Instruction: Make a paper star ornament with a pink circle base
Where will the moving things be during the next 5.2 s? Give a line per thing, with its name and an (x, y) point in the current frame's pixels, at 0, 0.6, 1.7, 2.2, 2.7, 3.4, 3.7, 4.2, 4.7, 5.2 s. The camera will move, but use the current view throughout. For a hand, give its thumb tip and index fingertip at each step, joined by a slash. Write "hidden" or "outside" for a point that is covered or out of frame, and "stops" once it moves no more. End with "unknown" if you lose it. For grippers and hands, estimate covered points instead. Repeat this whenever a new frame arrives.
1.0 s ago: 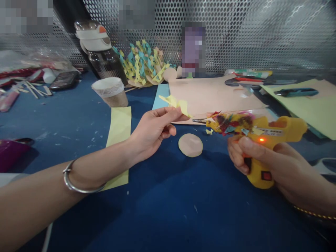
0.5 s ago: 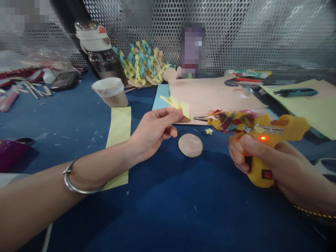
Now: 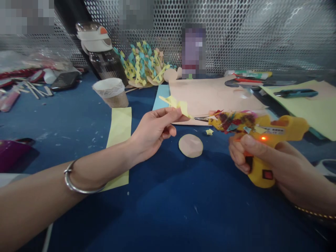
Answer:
yellow hot glue gun: (261, 132) (260, 134) (264, 133) (262, 133) (262, 133) (262, 133) (261, 133) (261, 133) (262, 131) (267, 129)
left hand: (183, 109)/(182, 119) (184, 109)/(183, 119) (183, 111)/(181, 119) (185, 111)/(181, 120) (182, 109)/(180, 118) (184, 111)/(183, 116) (185, 111)/(186, 113) (186, 111)/(191, 110) (186, 112)/(190, 109) (185, 111)/(183, 118)
right hand: (239, 136)/(243, 164) (237, 140)/(245, 170) (241, 139)/(245, 167) (239, 140)/(244, 166) (239, 138)/(245, 167) (237, 137)/(241, 165) (239, 137)/(243, 166) (240, 137)/(244, 165) (240, 139)/(245, 165) (245, 133)/(238, 154)

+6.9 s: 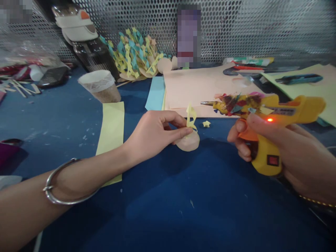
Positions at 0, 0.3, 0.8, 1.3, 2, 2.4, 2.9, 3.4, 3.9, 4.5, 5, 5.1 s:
yellow hot glue gun: (268, 114) (268, 114) (268, 114) (268, 113) (267, 114) (262, 118) (265, 121) (262, 116) stops
right hand: (245, 114)/(235, 138) (246, 113)/(235, 138) (242, 114)/(233, 137) (243, 114)/(234, 138) (241, 117)/(232, 138) (238, 123)/(228, 142) (241, 126)/(230, 145) (239, 120)/(231, 139) stops

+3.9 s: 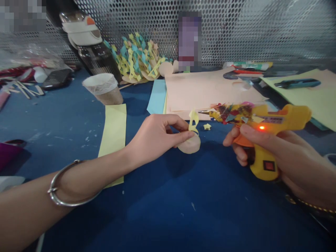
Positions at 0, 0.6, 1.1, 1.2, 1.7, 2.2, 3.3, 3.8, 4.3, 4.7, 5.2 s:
yellow hot glue gun: (260, 122) (260, 122) (260, 121) (260, 121) (260, 122) (261, 122) hidden hidden (249, 194) stops
left hand: (195, 133)/(189, 137) (194, 134)/(190, 137) (194, 134)/(191, 135) (194, 134)/(191, 134) (195, 131)/(193, 130) (195, 131)/(193, 132) (196, 132)/(193, 133) (195, 133)/(193, 133) (196, 133)/(193, 133) (194, 133)/(193, 133) (181, 129)/(196, 127)

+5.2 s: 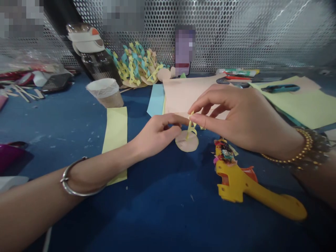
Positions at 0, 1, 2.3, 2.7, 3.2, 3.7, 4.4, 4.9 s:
left hand: (179, 128)/(193, 127) (186, 133)/(196, 132) (188, 135)/(193, 130) (190, 135)/(189, 131) (190, 135)/(189, 133) (184, 133)/(192, 124) (185, 134)/(190, 128) (185, 133)/(191, 128)

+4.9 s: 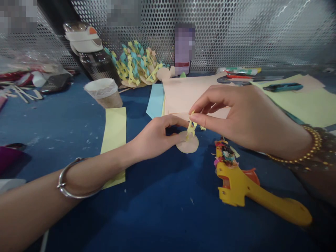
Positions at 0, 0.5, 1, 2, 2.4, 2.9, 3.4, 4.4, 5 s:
yellow paper stem with spiral: (191, 128) (190, 127) (190, 127) (190, 122) (188, 120) (184, 117) (181, 116) (201, 134) (202, 135)
pink paper circle: (187, 143) (187, 143) (187, 143) (185, 138) (185, 139) (187, 137) (185, 139) (196, 152) (196, 152)
small yellow paper star: (203, 128) (203, 128) (203, 128) (203, 128) (203, 128) (203, 128) (203, 128) (201, 120) (202, 122)
left hand: (185, 135)/(191, 129) (182, 134)/(190, 128) (182, 133)/(191, 129) (181, 133)/(190, 129) (189, 131)/(190, 122) (187, 123)/(185, 119) (186, 116)/(185, 114) (198, 140)/(202, 136) (195, 140)/(202, 136)
right hand: (193, 116)/(194, 120) (194, 117)/(192, 116) (196, 113)/(194, 116) (199, 108)/(198, 107) (229, 98)/(225, 102) (216, 133)/(212, 132) (215, 140)/(212, 136) (204, 124)/(199, 127) (205, 125)/(204, 131)

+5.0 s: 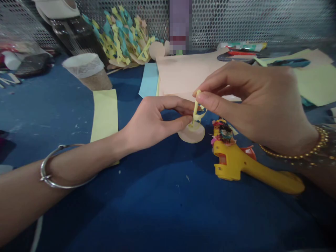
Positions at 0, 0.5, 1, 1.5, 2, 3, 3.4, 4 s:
small yellow paper star: (198, 94) (196, 95) (206, 90) (200, 97) (199, 101) (201, 97) (203, 96) (205, 101)
left hand: (191, 118)/(198, 113) (198, 118)/(196, 114) (177, 110)/(193, 99) (180, 115)/(198, 106) (197, 114)/(196, 113) (192, 106)/(196, 109) (200, 125)/(197, 114) (198, 124)/(197, 118)
right hand: (201, 97)/(200, 104) (201, 98)/(198, 105) (209, 90)/(206, 95) (205, 97)/(202, 102) (213, 84)/(199, 89) (210, 91)/(198, 95) (208, 103)/(199, 104) (198, 116)/(198, 114)

